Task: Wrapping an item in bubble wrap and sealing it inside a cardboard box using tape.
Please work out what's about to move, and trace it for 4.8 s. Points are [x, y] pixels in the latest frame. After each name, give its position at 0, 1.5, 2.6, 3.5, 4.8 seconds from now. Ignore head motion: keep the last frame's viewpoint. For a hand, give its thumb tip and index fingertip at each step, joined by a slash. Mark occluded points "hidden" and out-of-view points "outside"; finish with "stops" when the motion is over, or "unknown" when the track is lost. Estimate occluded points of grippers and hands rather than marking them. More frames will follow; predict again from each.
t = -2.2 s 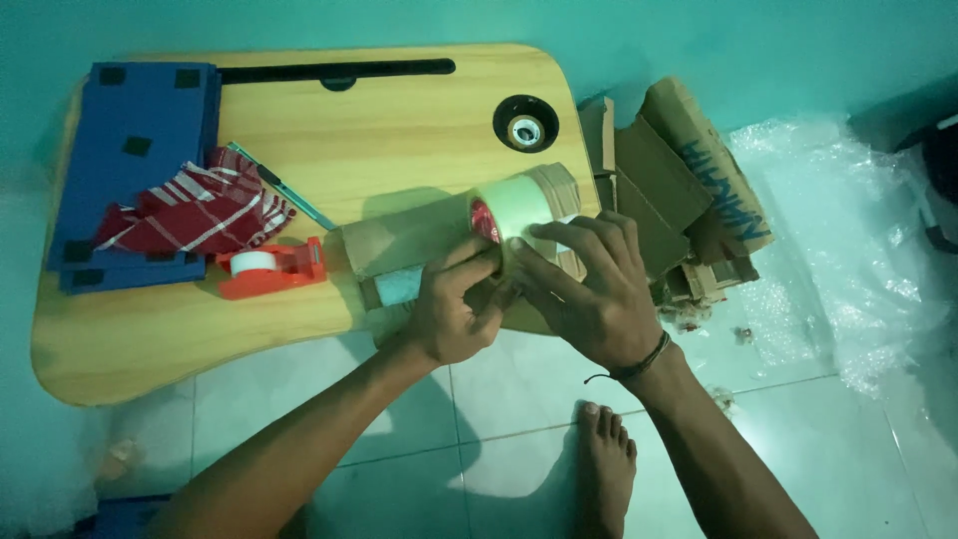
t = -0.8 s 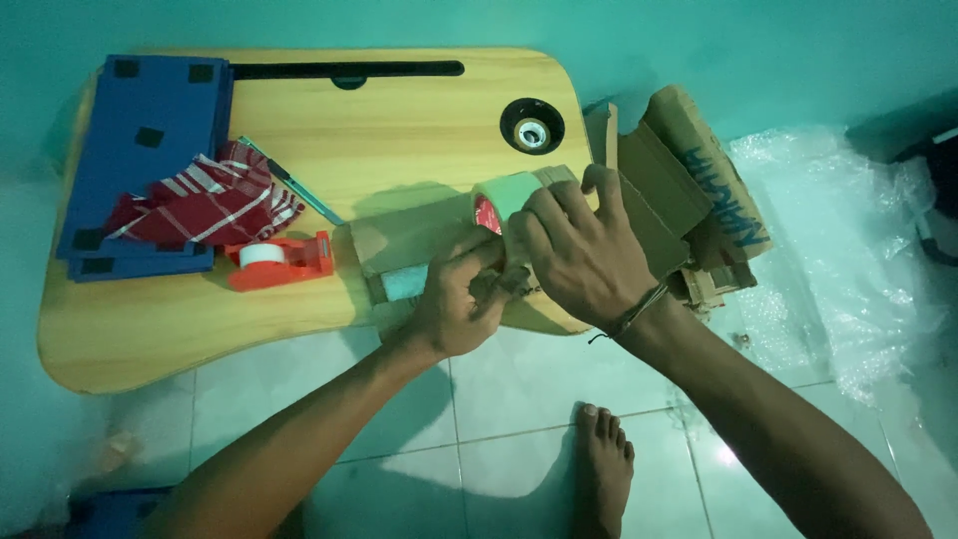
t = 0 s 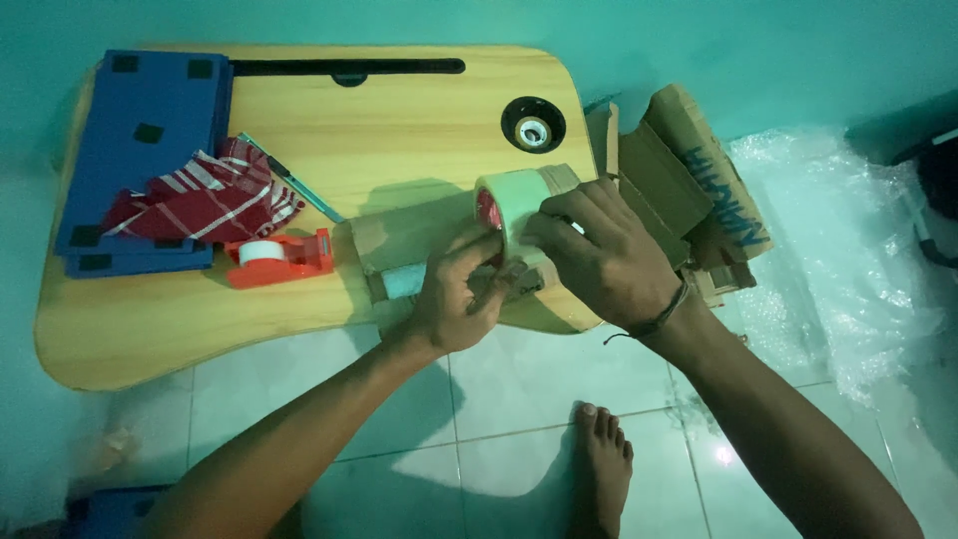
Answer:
right hand: [528, 230]/[528, 229] [555, 242]/[552, 238] [569, 230]/[546, 253] [561, 246]/[540, 271] [567, 251]/[547, 274]

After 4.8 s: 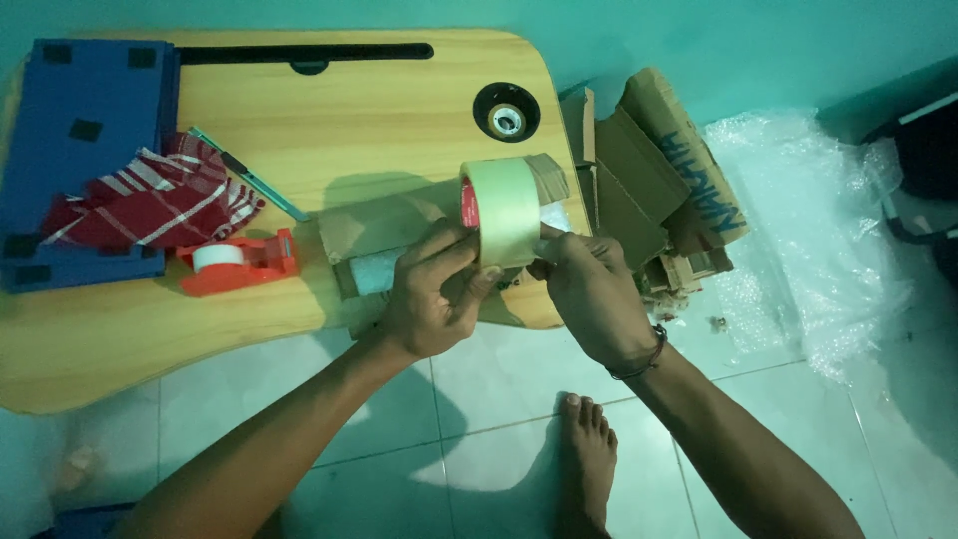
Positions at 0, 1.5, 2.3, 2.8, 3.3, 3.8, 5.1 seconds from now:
clear packing tape roll: [501, 213] [488, 205] [478, 201] [483, 194] [483, 195] [485, 197] [490, 206]
left hand: [492, 267]/[500, 238] [480, 261]/[491, 226] [477, 257]/[487, 225] [469, 254]/[488, 213] [471, 248]/[491, 212] [466, 255]/[490, 217] [495, 259]/[499, 222]
right hand: [543, 243]/[523, 267] [534, 237]/[531, 237] [524, 216]/[530, 223] [551, 218]/[538, 198] [529, 225]/[530, 222] [528, 219]/[532, 219] [538, 252]/[540, 250]

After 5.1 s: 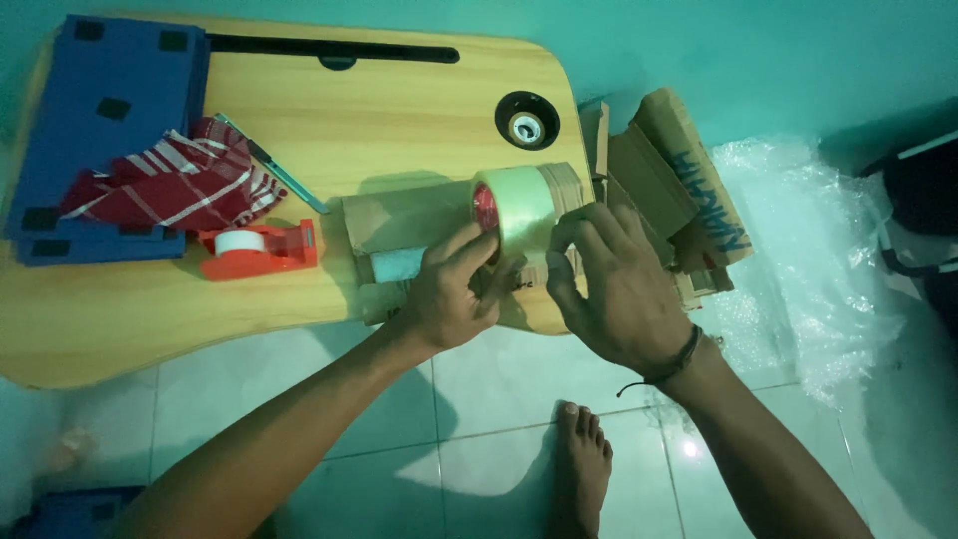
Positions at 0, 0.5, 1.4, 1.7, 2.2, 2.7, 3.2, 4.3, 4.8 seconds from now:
clear packing tape roll: [513, 213] [515, 210] [533, 245] [533, 239] [535, 256] [508, 256] [517, 308] [524, 302] [519, 332]
cardboard package with bubble-wrapped item: [446, 228] [446, 228] [446, 228] [446, 228] [446, 228] [446, 228] [446, 228] [465, 243] [466, 260]
left hand: [515, 264]/[521, 229] [507, 260]/[515, 233] [546, 312]/[512, 291] [530, 292]/[513, 289] [553, 295]/[537, 271] [502, 286]/[508, 247] [526, 316]/[518, 309] [525, 342]/[528, 332] [515, 376]/[523, 371]
right hand: [558, 260]/[560, 258] [549, 263]/[555, 259] [556, 175]/[554, 182] [552, 155]/[547, 172] [514, 188]/[517, 194] [528, 192]/[531, 202] [518, 208]/[512, 201] [501, 208]/[495, 179] [495, 236]/[493, 217]

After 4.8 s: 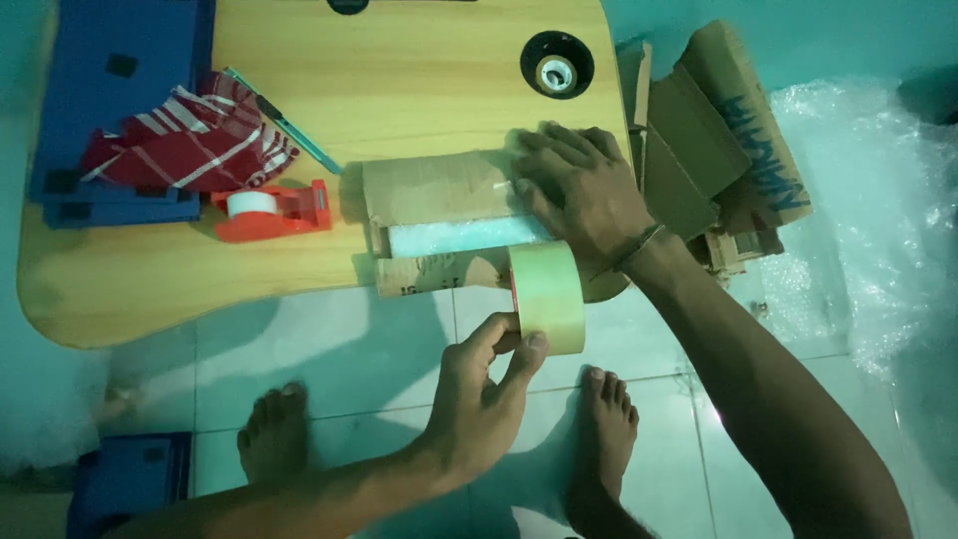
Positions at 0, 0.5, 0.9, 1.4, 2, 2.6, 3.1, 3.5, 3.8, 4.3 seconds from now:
clear packing tape roll: [546, 296] [546, 306] [539, 321] [527, 353] [524, 344] [520, 344] stops
cardboard package with bubble-wrapped item: [491, 217] [490, 222] [493, 222] [505, 237] stops
left hand: [541, 343]/[549, 337] [536, 354]/[545, 349] [537, 352]/[546, 358] [523, 403]/[525, 397] [520, 392]/[524, 384] [515, 394]/[519, 381] [514, 392]/[513, 379] [503, 372]/[508, 359] [451, 348]/[449, 328] [270, 120]/[296, 114]
right hand: [524, 193]/[523, 172] [539, 218]/[507, 201] [533, 235]/[511, 203] [522, 265]/[521, 220] [529, 247]/[519, 217] [531, 296]/[497, 236] [544, 287]/[508, 244] [519, 279]/[512, 231] [517, 289]/[506, 226] [524, 274]/[505, 207]

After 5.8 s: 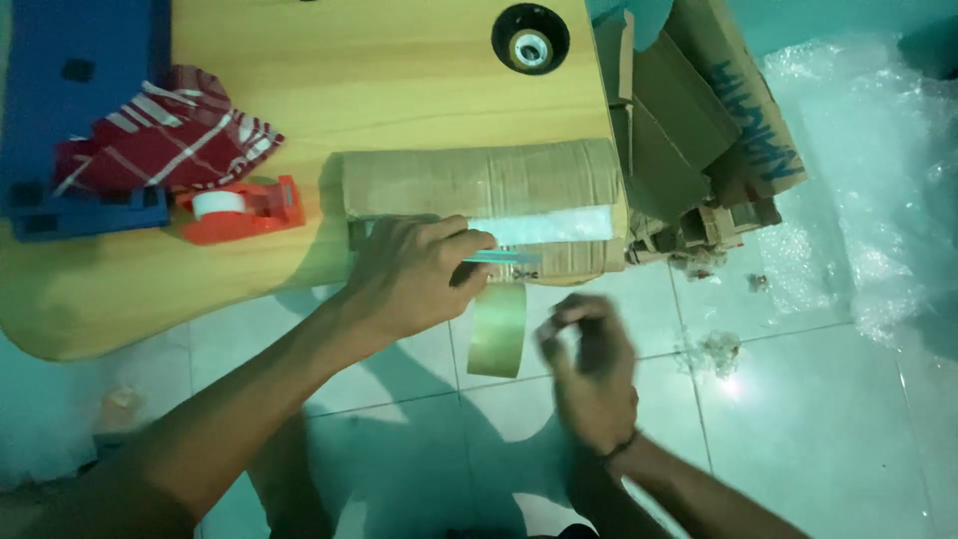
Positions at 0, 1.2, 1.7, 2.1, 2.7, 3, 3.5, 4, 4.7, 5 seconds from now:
clear packing tape roll: [497, 329] [499, 333] [501, 336] [499, 332] [501, 336] [499, 338] [498, 339] [496, 346] [500, 345] [517, 354]
teal utility knife: [486, 258] [495, 302] [499, 301] [411, 308] [506, 297] [397, 298] [484, 285] [493, 299] [474, 291] [498, 254]
left hand: [488, 259]/[498, 243] [469, 297]/[484, 275] [462, 307]/[474, 297] [378, 311]/[387, 307] [462, 317]/[487, 283] [366, 316]/[366, 305] [477, 275]/[480, 255] [502, 303]/[466, 271] [474, 295]/[472, 255] [488, 251]/[504, 191]
right hand: [539, 332]/[561, 319] [504, 324]/[516, 238] [502, 325]/[516, 235] [505, 323]/[514, 236] [501, 333]/[511, 242] [499, 344]/[519, 239] [500, 336]/[519, 238] [500, 352]/[508, 248] [503, 362]/[518, 263] [521, 371]/[551, 270]

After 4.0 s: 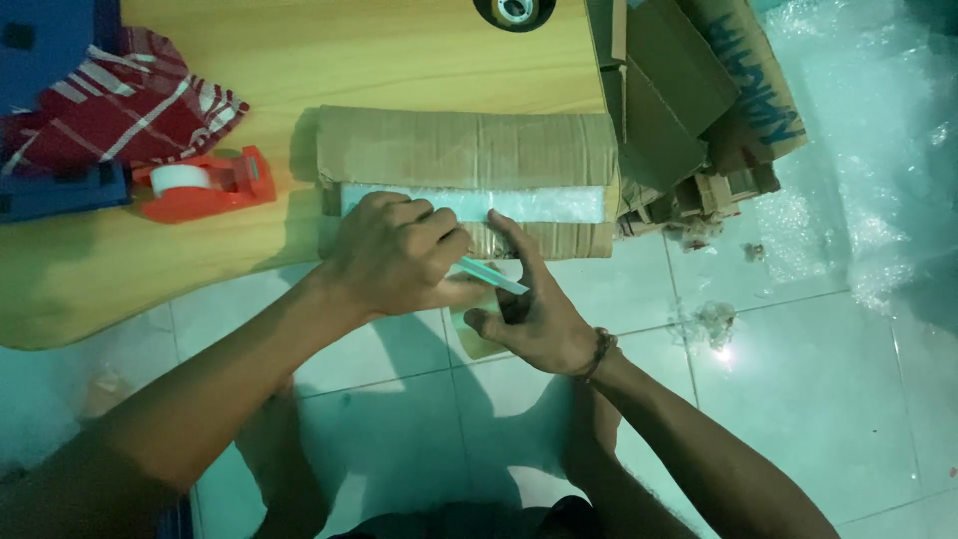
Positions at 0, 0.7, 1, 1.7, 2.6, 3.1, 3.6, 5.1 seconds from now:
clear packing tape roll: [482, 319] [486, 317] [505, 326] [508, 337] [558, 306] [557, 300] [547, 293] [593, 296]
teal utility knife: [476, 269] [457, 261] [484, 224] [326, 43] [305, 68] stops
left hand: [488, 275]/[449, 243] [458, 267]/[455, 225] [473, 222]/[489, 158] [304, 58]/[306, 41] [555, 336]/[552, 286] [530, 325]/[544, 316] [518, 313]/[533, 303] [568, 219]/[583, 214]
right hand: [487, 325]/[493, 217] [490, 335]/[504, 233] [508, 344]/[539, 240] [518, 385]/[550, 281] [536, 377]/[627, 347] [532, 368]/[616, 337] [523, 345]/[600, 314] [590, 311]/[637, 320]

